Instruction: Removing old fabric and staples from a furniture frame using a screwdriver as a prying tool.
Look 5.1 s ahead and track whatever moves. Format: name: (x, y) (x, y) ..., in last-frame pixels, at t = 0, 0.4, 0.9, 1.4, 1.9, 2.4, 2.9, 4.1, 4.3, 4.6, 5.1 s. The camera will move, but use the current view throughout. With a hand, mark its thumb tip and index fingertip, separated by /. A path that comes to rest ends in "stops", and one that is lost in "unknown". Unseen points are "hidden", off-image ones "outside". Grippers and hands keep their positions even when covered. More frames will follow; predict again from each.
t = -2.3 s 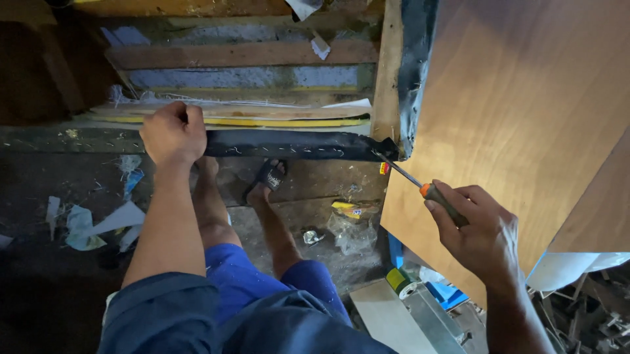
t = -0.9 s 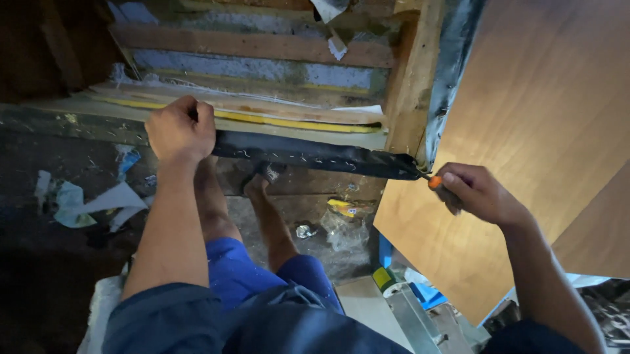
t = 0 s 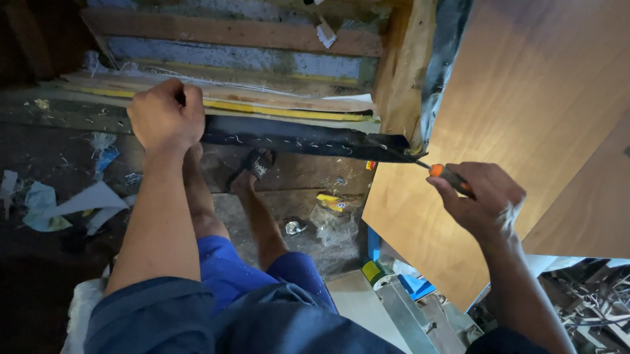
orange and gray screwdriver: (438, 171) (435, 168) (423, 177) (370, 206) (358, 201) (352, 179) (363, 193) (354, 187) (353, 186) (354, 193) (347, 208)
wooden furniture frame with black fabric: (231, 67) (238, 68) (243, 63) (232, 68) (232, 63) (241, 65) (236, 62) (225, 38) (215, 26) (215, 24) (229, 30)
left hand: (185, 87)/(187, 112) (185, 86)/(186, 109) (186, 88)/(185, 111) (189, 91)/(184, 107) (194, 87)/(186, 108) (195, 86)/(187, 104) (189, 85)/(186, 112) (197, 88)/(188, 106) (199, 87)/(188, 103) (200, 93)/(190, 108) (192, 90)/(185, 105)
right hand: (429, 178)/(449, 174) (441, 162)/(439, 183) (437, 165)/(418, 181) (377, 223)/(374, 199) (360, 225)/(359, 190) (355, 190)/(354, 174) (369, 224)/(368, 190) (349, 217)/(352, 186) (343, 212)/(346, 182) (349, 203)/(354, 179) (343, 233)/(349, 209)

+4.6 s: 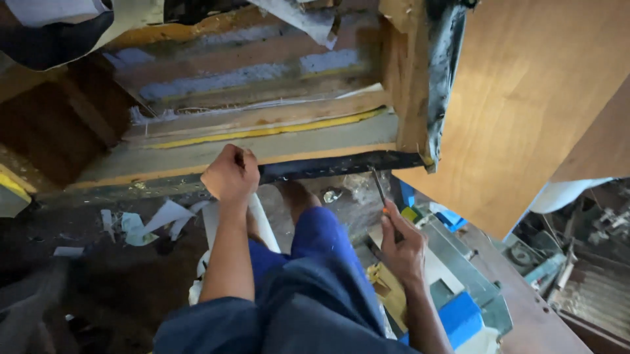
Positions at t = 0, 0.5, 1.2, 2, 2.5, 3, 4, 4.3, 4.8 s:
orange and gray screwdriver: (385, 206) (381, 212) (388, 210) (369, 206) (383, 207) (380, 209) (366, 206) (363, 206) (374, 186)
wooden furniture frame with black fabric: (241, 88) (252, 88) (258, 91) (258, 91) (256, 85) (252, 86) (259, 82) (258, 93) (257, 96)
left hand: (247, 149)/(242, 161) (240, 148)/(237, 159) (238, 147)/(237, 161) (239, 147)/(238, 159) (232, 146)/(234, 161) (233, 146)/(231, 162) (237, 147)/(238, 160) (230, 147)/(236, 161) (236, 147)/(236, 160)
right hand: (383, 215)/(383, 196) (381, 232)/(383, 212) (391, 231)/(391, 203) (367, 217)/(374, 198) (380, 224)/(388, 208) (378, 228)/(375, 212) (369, 217)/(370, 200) (368, 217)/(366, 199) (379, 195)/(377, 185)

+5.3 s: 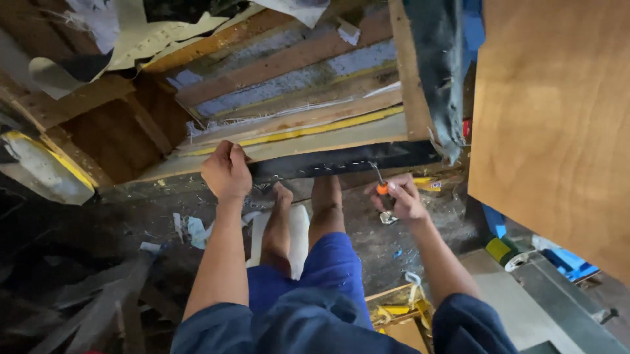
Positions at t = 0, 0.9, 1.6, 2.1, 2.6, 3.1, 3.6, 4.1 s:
orange and gray screwdriver: (382, 189) (378, 233) (378, 210) (369, 210) (390, 198) (373, 212) (365, 217) (368, 215)
wooden furniture frame with black fabric: (261, 96) (258, 98) (260, 94) (254, 95) (263, 92) (259, 93) (253, 88) (250, 79)
right hand: (389, 183)/(377, 204) (382, 241)/(373, 221) (381, 225)/(379, 204) (364, 224)/(375, 207) (399, 198)/(378, 193) (379, 221)/(367, 230) (371, 237)/(379, 205) (376, 225)/(369, 205)

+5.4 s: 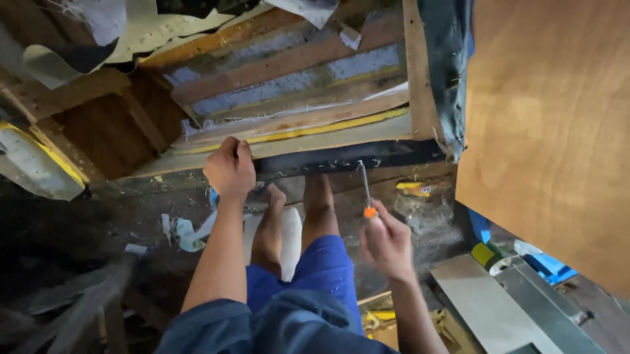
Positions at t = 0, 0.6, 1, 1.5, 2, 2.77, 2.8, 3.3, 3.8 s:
orange and gray screwdriver: (369, 210) (383, 203) (387, 207) (392, 196) (388, 199) (374, 229) (369, 227) (367, 213) (356, 218)
wooden furniture frame with black fabric: (261, 96) (259, 94) (261, 93) (258, 91) (258, 93) (255, 94) (256, 93) (250, 93) (243, 94)
right hand: (377, 215)/(371, 196) (381, 216)/(389, 195) (389, 216)/(384, 221) (392, 205)/(401, 191) (395, 185)/(391, 218) (378, 244)/(378, 259) (375, 240)/(371, 246) (378, 226)/(371, 204) (366, 226)/(357, 207)

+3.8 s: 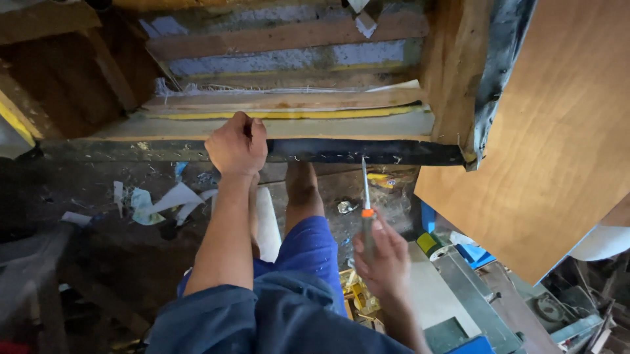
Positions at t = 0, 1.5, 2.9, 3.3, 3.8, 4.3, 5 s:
orange and gray screwdriver: (367, 213) (359, 201) (351, 181) (396, 243) (375, 204) (378, 200) (370, 216)
wooden furniture frame with black fabric: (261, 71) (274, 72) (271, 70) (266, 72) (270, 69) (271, 68) (261, 69)
right hand: (379, 222)/(368, 203) (353, 211)/(364, 196) (361, 170)/(342, 191) (420, 232)/(397, 240) (375, 218)/(376, 212) (380, 219)/(366, 221) (371, 235)/(368, 212)

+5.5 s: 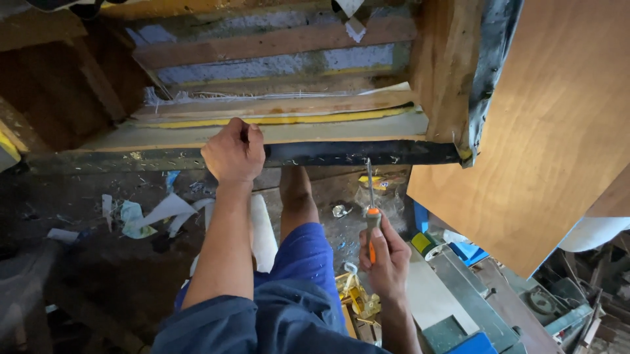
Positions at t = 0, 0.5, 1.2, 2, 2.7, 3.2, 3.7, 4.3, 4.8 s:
orange and gray screwdriver: (373, 212) (369, 216) (359, 213) (345, 185) (358, 204) (348, 212) (339, 213) (335, 199) (325, 181)
wooden furniture frame with black fabric: (256, 75) (254, 71) (257, 70) (276, 68) (269, 75) (273, 75) (276, 76) (276, 72) (280, 72)
right hand: (375, 230)/(367, 213) (373, 236)/(379, 208) (356, 231)/(369, 205) (336, 192)/(351, 183) (365, 207)/(349, 207) (354, 224)/(338, 218) (340, 219)/(323, 221) (337, 203)/(332, 194) (333, 177)/(327, 178)

